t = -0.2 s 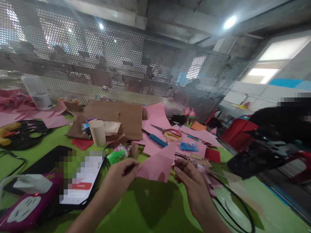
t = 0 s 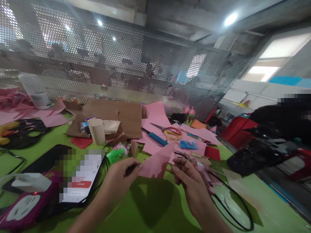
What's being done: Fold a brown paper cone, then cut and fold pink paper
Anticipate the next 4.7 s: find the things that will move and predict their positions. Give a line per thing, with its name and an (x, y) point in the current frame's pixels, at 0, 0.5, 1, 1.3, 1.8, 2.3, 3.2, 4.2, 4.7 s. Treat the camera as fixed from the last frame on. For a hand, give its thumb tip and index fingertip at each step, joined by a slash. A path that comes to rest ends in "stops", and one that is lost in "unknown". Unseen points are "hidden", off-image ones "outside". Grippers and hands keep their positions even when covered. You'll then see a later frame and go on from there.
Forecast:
folded pink paper: (156, 163) (161, 165) (162, 168) (165, 167) (163, 166) (161, 164) (163, 168) (161, 170) (161, 171)
left hand: (141, 165)/(141, 172) (140, 166)/(141, 172) (141, 163)/(145, 168) (144, 157)/(148, 158) (145, 158)/(150, 161) (143, 157)/(148, 160) (143, 160)/(147, 164) (142, 160)/(145, 163) (144, 160)/(149, 162)
right hand: (173, 164)/(174, 161) (171, 168)/(169, 164) (164, 166)/(160, 162) (159, 161)/(156, 160) (159, 160)/(156, 155) (157, 160)/(152, 155) (156, 163)/(154, 162) (151, 166)/(148, 161) (150, 168)/(149, 161)

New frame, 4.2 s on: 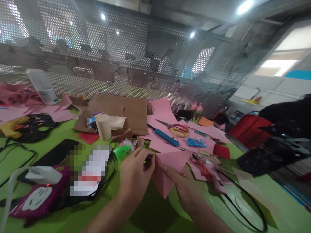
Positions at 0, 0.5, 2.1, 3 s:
folded pink paper: (171, 168) (171, 169) (182, 163) (177, 162)
left hand: (150, 157)/(154, 160) (153, 157)/(157, 160) (163, 165)/(168, 159) (149, 169)/(163, 156)
right hand: (160, 163)/(157, 158) (161, 166)/(157, 158) (168, 159)/(167, 159) (167, 164)/(163, 159)

